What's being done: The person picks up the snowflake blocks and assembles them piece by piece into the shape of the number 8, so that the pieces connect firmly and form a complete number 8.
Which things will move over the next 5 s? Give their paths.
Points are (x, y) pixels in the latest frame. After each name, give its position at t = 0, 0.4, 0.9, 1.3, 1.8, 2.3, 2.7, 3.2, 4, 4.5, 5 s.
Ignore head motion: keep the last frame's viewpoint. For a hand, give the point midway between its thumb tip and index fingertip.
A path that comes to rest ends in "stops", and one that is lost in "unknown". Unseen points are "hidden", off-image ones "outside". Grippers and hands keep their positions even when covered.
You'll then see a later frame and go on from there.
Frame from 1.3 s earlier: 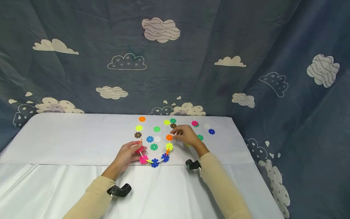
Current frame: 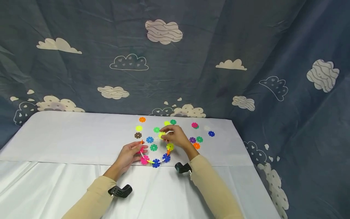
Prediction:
orange snowflake block: (142, 142) (142, 142) (143, 142) (143, 143) (143, 144) (144, 146) (145, 146) (142, 150) stops
yellow snowflake block: (162, 135) (146, 136) (145, 136) (144, 138) (145, 139) (144, 140) (146, 140) (142, 144) stops
green snowflake block: (154, 147) (154, 147) (154, 147) (154, 147) (154, 147) (154, 147) (154, 147) (154, 147) (149, 140) stops
right hand: (166, 134) (151, 134) (150, 134) (149, 136) (150, 137) (150, 139) (151, 137) (155, 143) (156, 139) stops

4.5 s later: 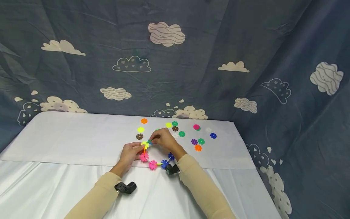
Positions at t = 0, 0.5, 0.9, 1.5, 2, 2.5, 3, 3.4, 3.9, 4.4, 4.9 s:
white snowflake block: hidden hidden hidden hidden (159, 141) (154, 131) (150, 133) (149, 134) stops
left hand: (149, 144) (149, 145) (150, 142) (154, 138) (152, 137) (153, 136) (152, 136) (153, 138) (152, 135) stops
right hand: (156, 140) (156, 141) (155, 138) (159, 134) (163, 142) (158, 129) (155, 130) (154, 131) (162, 132) (203, 145) (199, 145)

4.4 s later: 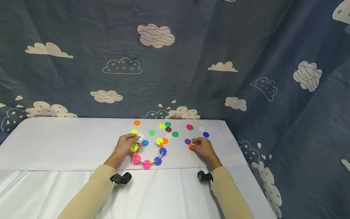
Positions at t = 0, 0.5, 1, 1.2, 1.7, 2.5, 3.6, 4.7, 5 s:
orange snowflake block: (191, 147) (188, 145) (154, 136) (150, 135) (146, 138) (145, 136) (143, 135) (144, 137) (145, 137)
purple snowflake block: (188, 141) (188, 141) (188, 141) (188, 141) (188, 141) (188, 141) (172, 134) (149, 135) (148, 136)
left hand: (144, 135) (145, 135) (145, 135) (145, 134) (146, 136) (150, 136) stops
right hand: (196, 144) (192, 144) (160, 136) (156, 135) (153, 136) (164, 133) (177, 133) (155, 132) (155, 133)

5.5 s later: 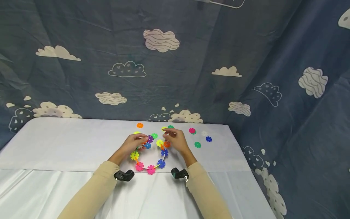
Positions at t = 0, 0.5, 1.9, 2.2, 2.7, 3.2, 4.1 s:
green snowflake block: (178, 138) (178, 138) (154, 138) (154, 139) (152, 140) stops
right hand: (168, 132) (184, 138) (161, 138) (159, 138) (157, 138) (163, 141) (164, 137)

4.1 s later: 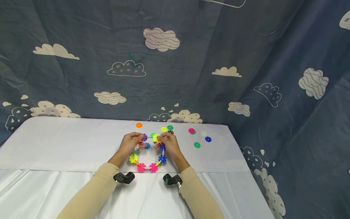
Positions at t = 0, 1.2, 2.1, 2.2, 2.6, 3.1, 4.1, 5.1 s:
ring of linked snowflake blocks: (148, 153) (148, 153) (141, 154) (139, 151) (131, 145) (126, 145) (121, 143) (122, 143)
orange snowflake block: (137, 163) (137, 162) (126, 157) (125, 152) (119, 138) (113, 138) (109, 136) (109, 136)
yellow snowflake block: (133, 158) (134, 157) (126, 152) (125, 148) (122, 133) (116, 133) (112, 130) (112, 130)
green snowflake block: hidden hidden hidden hidden (128, 131) (123, 131) (119, 128) (119, 129)
white snowflake block: (137, 147) hidden hidden hidden (133, 127) (129, 129) (124, 126) (125, 127)
orange snowflake block: hidden (141, 142) (139, 134) (139, 133) (138, 130) (133, 132) (129, 131) (130, 131)
purple snowflake block: (144, 137) (145, 138) (145, 137) (144, 136) (144, 132) (139, 133) (135, 133) (136, 133)
green snowflake block: (150, 137) (151, 138) (150, 142) (150, 140) (146, 139) (141, 140) (136, 138) (136, 139)
light blue snowflake block: (147, 146) (147, 146) (147, 146) (147, 146) hidden hidden (146, 146) (136, 127)
left hand: (148, 135) (150, 135) (150, 133) (148, 131) (148, 142) (143, 135) (139, 133) (139, 133)
right hand: (164, 137) (163, 138) (160, 143) (159, 143) (154, 143) (148, 144) (153, 144) (139, 124)

